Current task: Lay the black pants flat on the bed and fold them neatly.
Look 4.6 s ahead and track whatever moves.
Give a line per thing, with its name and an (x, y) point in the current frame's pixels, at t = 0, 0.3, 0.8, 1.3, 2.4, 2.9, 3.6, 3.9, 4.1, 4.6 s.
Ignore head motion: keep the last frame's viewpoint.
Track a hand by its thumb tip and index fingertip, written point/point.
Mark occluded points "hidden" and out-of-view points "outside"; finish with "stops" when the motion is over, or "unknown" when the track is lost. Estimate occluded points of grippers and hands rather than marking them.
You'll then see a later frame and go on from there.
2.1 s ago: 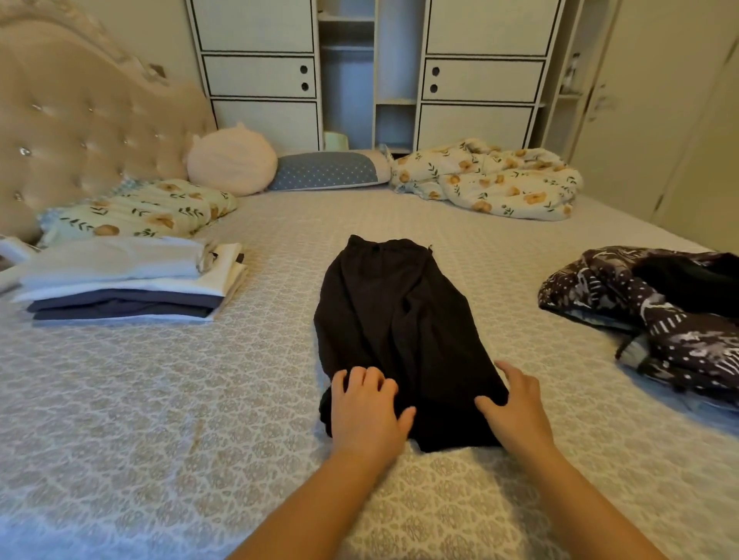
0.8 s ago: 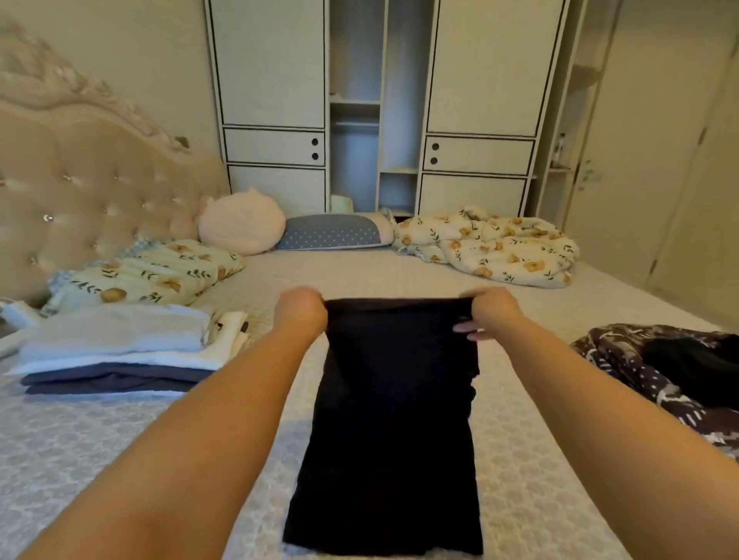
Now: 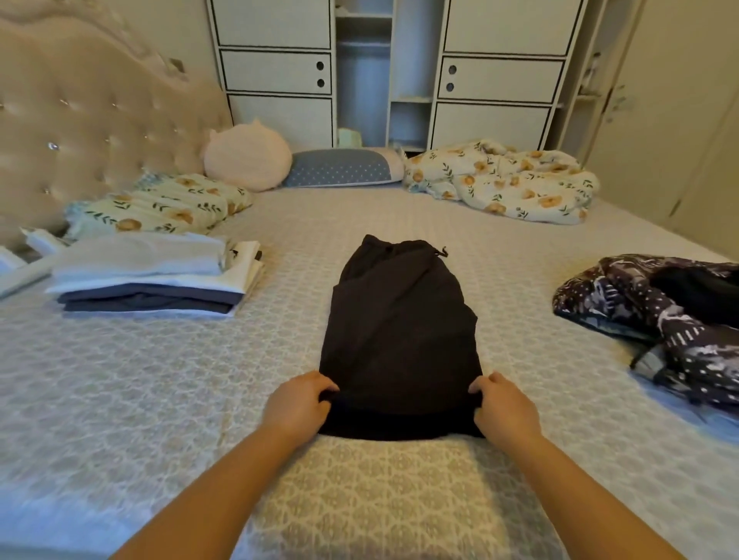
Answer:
black pants with black drawstring: (402, 341) (402, 339) (401, 340) (403, 324) (422, 371) (421, 371) (411, 368) (412, 368) (420, 371) (425, 364)
left hand: (325, 394)/(338, 381) (356, 409)/(358, 381) (345, 430)/(357, 395) (332, 390)/(356, 367) (353, 399)/(333, 371) (368, 365)/(349, 337) (377, 294)/(372, 293) (364, 295)/(359, 281) (417, 343)/(409, 323) (421, 440)/(420, 396)
right hand: (480, 400)/(468, 382) (441, 410)/(435, 390) (440, 435)/(436, 396) (480, 381)/(465, 375) (495, 414)/(508, 412) (487, 399)/(497, 371) (407, 329)/(417, 313) (399, 342)/(411, 316) (412, 356)/(416, 326) (439, 437)/(434, 402)

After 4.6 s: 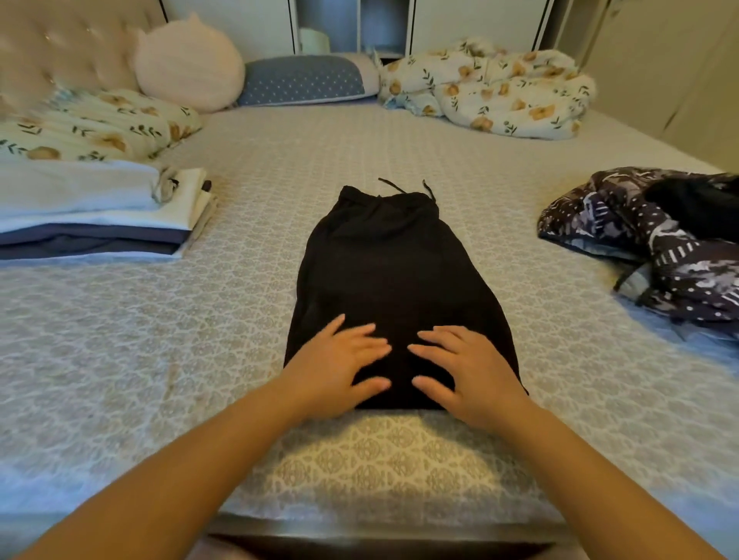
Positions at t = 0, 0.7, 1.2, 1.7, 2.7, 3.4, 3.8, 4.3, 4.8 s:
black pants with black drawstring: (395, 300) (403, 347) (413, 366) (422, 377) (415, 320) (417, 328) (404, 350) (411, 375) (414, 388)
left hand: (390, 380)/(390, 335) (304, 387)/(310, 391) (326, 362)/(310, 346) (342, 365)/(320, 288) (434, 272)/(421, 243) (429, 271)/(413, 245) (386, 282)/(384, 249) (367, 453)/(378, 388) (304, 392)/(309, 400)
right hand: (409, 377)/(405, 340) (508, 384)/(505, 392) (486, 361)/(498, 345) (507, 383)/(525, 315) (416, 233)/(436, 251) (509, 251)/(505, 257) (393, 321)/(391, 288) (427, 471)/(413, 400) (527, 392)/(517, 402)

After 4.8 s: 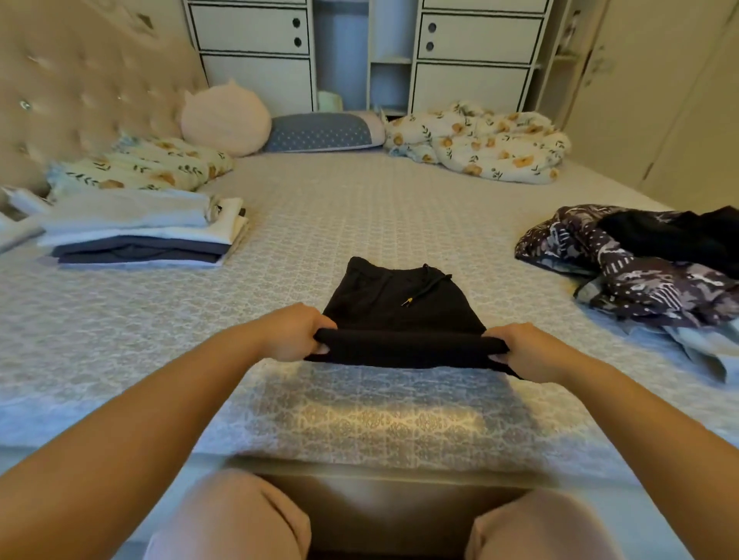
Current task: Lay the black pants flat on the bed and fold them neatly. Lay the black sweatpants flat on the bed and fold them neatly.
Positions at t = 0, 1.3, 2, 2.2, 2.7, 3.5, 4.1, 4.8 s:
black pants with black drawstring: (404, 323) (413, 311) (187, 302) (121, 288) (105, 275) (99, 269) stops
black sweatpants with white drawstring: (676, 236) (676, 236) (676, 236) (676, 236) (676, 236) (676, 236) (676, 236) (724, 253)
left hand: (325, 347)/(329, 351) (348, 294)/(324, 301) (111, 288)/(103, 288) (43, 269)/(34, 270) (76, 249)/(70, 233) (231, 301)/(223, 280) (529, 332)/(516, 309) (644, 256)/(659, 234)
right hand: (492, 353)/(483, 358) (480, 283)/(493, 319) (230, 282)/(262, 274) (173, 271)/(211, 266) (159, 249)/(188, 222) (231, 312)/(231, 306) (536, 346)/(536, 335) (665, 284)/(661, 279)

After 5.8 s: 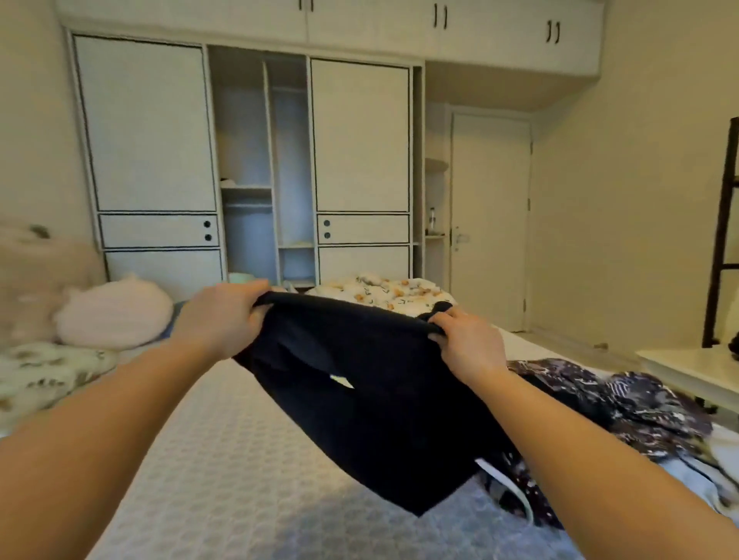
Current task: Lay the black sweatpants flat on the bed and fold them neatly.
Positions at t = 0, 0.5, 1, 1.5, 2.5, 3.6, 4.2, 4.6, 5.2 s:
black sweatpants with white drawstring: (381, 398) outside outside outside (175, 506) (142, 431) (142, 452) (150, 433) (115, 247)
left hand: (272, 303)/(278, 299) (153, 400)/(185, 332) outside (229, 428)/(239, 418) (28, 398)/(11, 408) (21, 301)/(16, 312) (2, 357)/(40, 338) (11, 345)/outside outside
right hand: (434, 332)/(430, 320) (317, 376)/(311, 355) (293, 557)/(306, 535) (274, 492)/(277, 450) (399, 344)/(397, 355) (331, 301)/(344, 282) (321, 317)/(307, 302) (355, 307)/(367, 313) (361, 141)/(337, 132)

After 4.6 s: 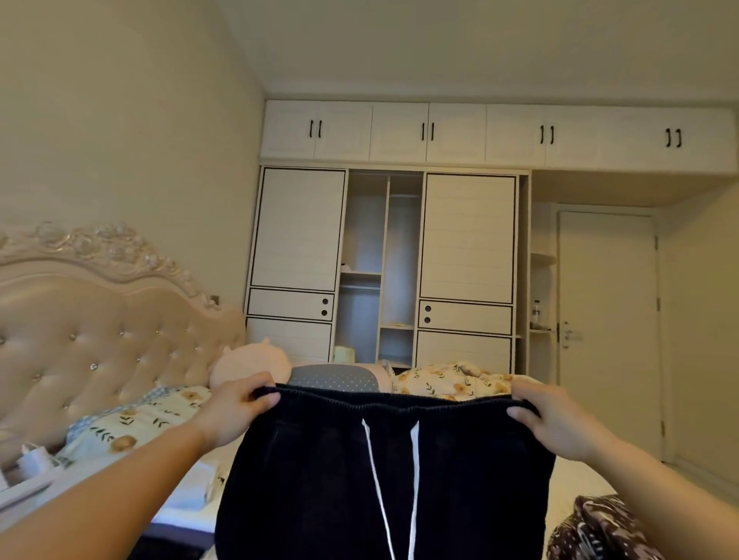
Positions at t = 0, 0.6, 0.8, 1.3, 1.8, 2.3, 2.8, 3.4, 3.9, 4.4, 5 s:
black sweatpants with white drawstring: (387, 479) (386, 353) (379, 343) (406, 338) (441, 340) (408, 339) (382, 340) (384, 338) (383, 347) (394, 257) (395, 382)
left hand: (276, 396)/(266, 408) (269, 256)/(268, 252) (243, 250)/(240, 255) (383, 267)/(399, 264) (432, 273)/(435, 280) (397, 259)/(402, 265) (370, 233)/(371, 244) (363, 253)/(358, 275) (352, 258)/(359, 258) (333, 144)/(349, 202) (339, 249)/(323, 260)
right hand: (507, 408)/(521, 415) (527, 284)/(507, 275) (527, 305)/(516, 287) (443, 275)/(427, 277) (440, 279)/(433, 280) (468, 266)/(452, 286) (420, 309)/(437, 288) (436, 276)/(453, 299) (418, 317)/(415, 337) (451, 136)/(464, 180) (503, 261)/(524, 264)

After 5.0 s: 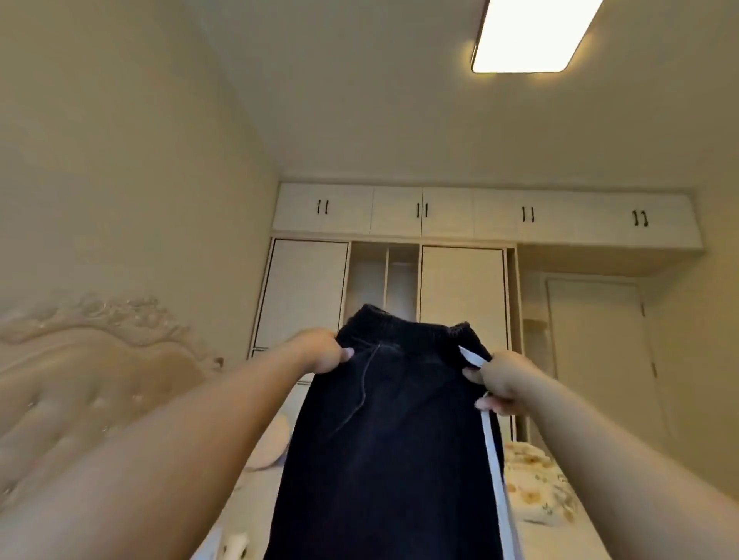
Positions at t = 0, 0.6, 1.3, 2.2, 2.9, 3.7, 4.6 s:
black sweatpants with white drawstring: (393, 456) (400, 537) outside outside outside outside outside
left hand: (352, 349)/(338, 354) (373, 416)/(351, 412) outside outside outside outside outside
right hand: (470, 361)/(489, 361) (406, 413)/(427, 410) outside outside outside outside outside

